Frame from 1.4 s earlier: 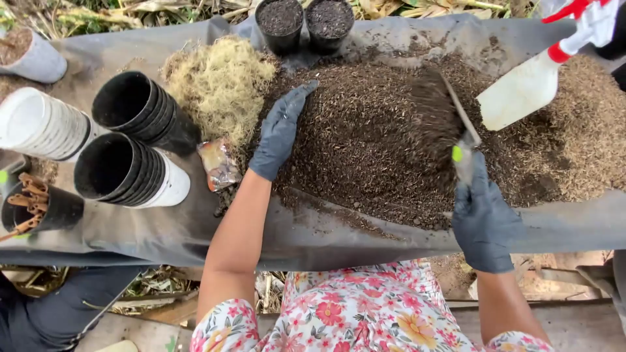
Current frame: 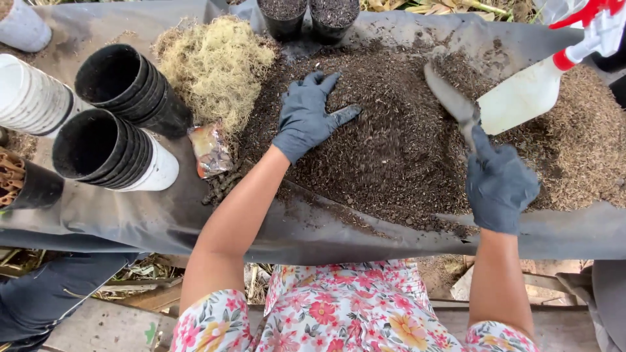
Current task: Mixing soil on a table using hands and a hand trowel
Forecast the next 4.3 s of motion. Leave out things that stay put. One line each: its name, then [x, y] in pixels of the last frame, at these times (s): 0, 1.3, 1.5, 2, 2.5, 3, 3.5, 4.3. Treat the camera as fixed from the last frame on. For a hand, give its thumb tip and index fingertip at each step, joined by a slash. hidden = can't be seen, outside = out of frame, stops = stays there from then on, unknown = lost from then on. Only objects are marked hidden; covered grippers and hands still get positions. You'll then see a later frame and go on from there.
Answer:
metal hand trowel with grey and green handle: [464, 112] hidden hidden [452, 120] stops
left hand: [356, 108]/[338, 69] [336, 74]/[357, 19] [337, 63]/[352, 19] [330, 45]/[319, 37] [341, 67]/[335, 32] [348, 124]/[361, 72] [341, 64]/[333, 32] [349, 74]/[358, 40]
right hand: [471, 147]/[475, 132] [373, 48]/[385, 53] [387, 89]/[371, 69] [352, 105]/[345, 104] [362, 65]/[379, 52] [359, 116]/[358, 79] [402, 55]/[398, 57] [378, 66]/[390, 73]

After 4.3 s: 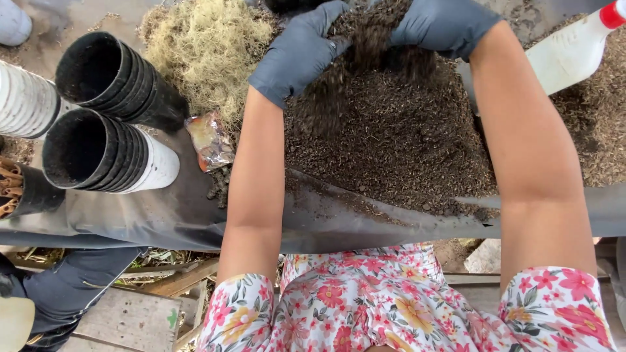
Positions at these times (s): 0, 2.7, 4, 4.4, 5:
pile of dark soil mix: [381, 117] [368, 115] [383, 104] [389, 104] [373, 115]
left hand: [349, 41]/outside [270, 37]/[267, 20] [213, 82]/[211, 62] [226, 83]/[226, 62] [233, 58]/[236, 36]
right hand: [383, 29]/[398, 37] [366, 19]/[377, 22] [286, 134]/[265, 126] [315, 102]/[326, 103] [348, 120]/[350, 66]

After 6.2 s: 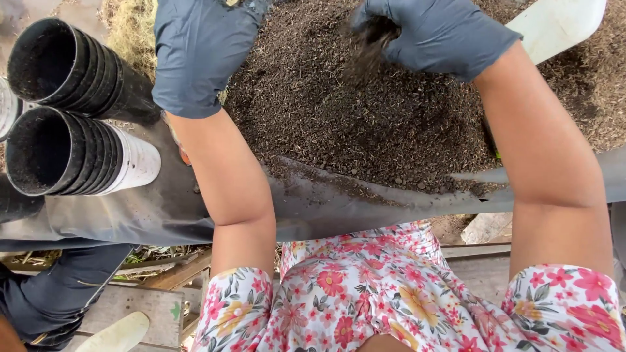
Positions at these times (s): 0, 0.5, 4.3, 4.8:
pile of dark soil mix: [367, 98] [364, 86] [391, 97] [373, 102]
left hand: [221, 45]/[232, 18] [227, 63]/[240, 39] [336, 15]/outside outside
right hand: [383, 50]/[357, 29] [367, 152]/[335, 156] unknown

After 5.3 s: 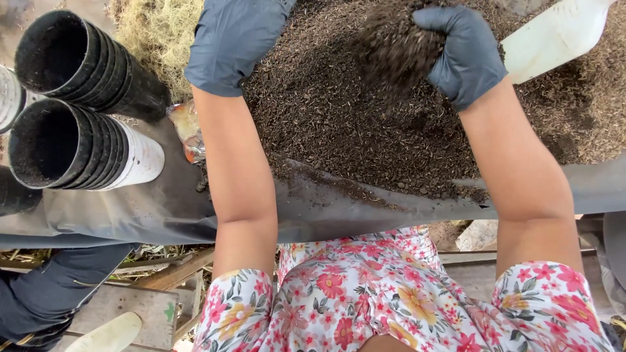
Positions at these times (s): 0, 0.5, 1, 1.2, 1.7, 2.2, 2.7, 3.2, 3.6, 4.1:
metal hand trowel with grey and green handle: [504, 101] [504, 101] [504, 101] [504, 101] [498, 91] [506, 83] [514, 31] [488, 47] [521, 27] [484, 51]
pile of dark soil mix: [362, 103] [362, 100] [365, 102] [365, 102] [392, 101] [396, 95] [390, 96] [395, 95] [397, 94] [390, 96]
left hand: [303, 9]/outside [277, 75]/[278, 60] unknown
right hand: [416, 15]/[433, 1] [412, 13]/outside [417, 38]/[390, 24] [396, 38]/[389, 27] [490, 85]/[502, 107] [502, 113]/[514, 101] [482, 74]/[525, 43] [477, 87]/[493, 65] [496, 72]/[530, 43] [469, 99]/[477, 67]

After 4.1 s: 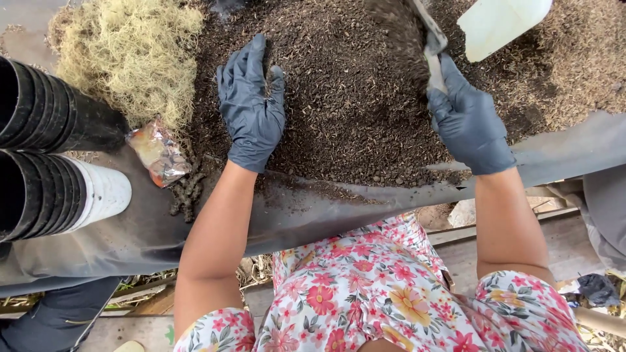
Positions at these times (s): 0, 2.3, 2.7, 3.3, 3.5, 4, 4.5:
metal hand trowel with grey and green handle: [431, 39] [380, 157] [379, 60] [315, 174] [301, 159] [414, 81] [492, 69]
pile of dark soil mix: [352, 93] [351, 97] [341, 110] [341, 108] [338, 110] [337, 108] [361, 101]
left hand: [275, 69]/[258, 35] [199, 85]/[200, 56] [205, 89]/[218, 50] [170, 93]/[152, 82] [172, 97]/[155, 88] [245, 74]/[217, 45] [248, 47]/[239, 43]
right hand: [427, 87]/[432, 52] [410, 144]/[427, 142] [413, 85]/[413, 52] [354, 195]/[373, 184] [331, 171]/[368, 185] [431, 129]/[446, 121] [495, 124]/[516, 100]

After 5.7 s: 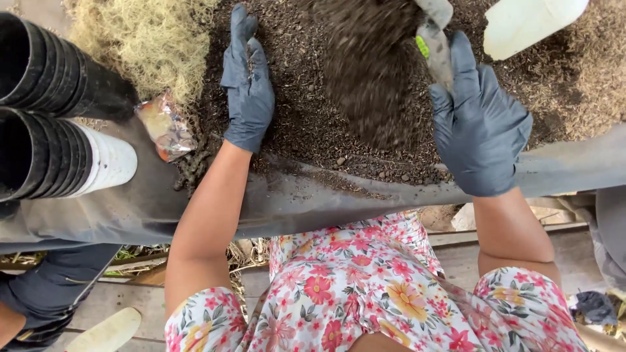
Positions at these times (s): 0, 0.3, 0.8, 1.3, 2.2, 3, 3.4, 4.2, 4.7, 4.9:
metal hand trowel with grey and green handle: [433, 22] [362, 60] [432, 62] [471, 73] [433, 95] outside outside outside outside outside
pile of dark soil mix: [357, 93] [355, 102] [369, 104] [372, 100] [366, 102] [365, 88] [363, 87] [359, 86] [358, 86] [351, 84]
left hand: [254, 49]/[238, 11] [257, 50]/[260, 24] [347, 71]/[332, 5] [296, 76]/[307, 44] [272, 36]/[275, 12] [253, 34]/[245, 18] [255, 31]/[261, 13] [247, 28]/outside [226, 22]/outside [222, 25]/outside
right hand: [435, 82]/[463, 38] [433, 83]/[406, 64] [470, 77]/[487, 106] [499, 89]/[547, 97] [475, 129]/[459, 102] outside outside outside outside outside

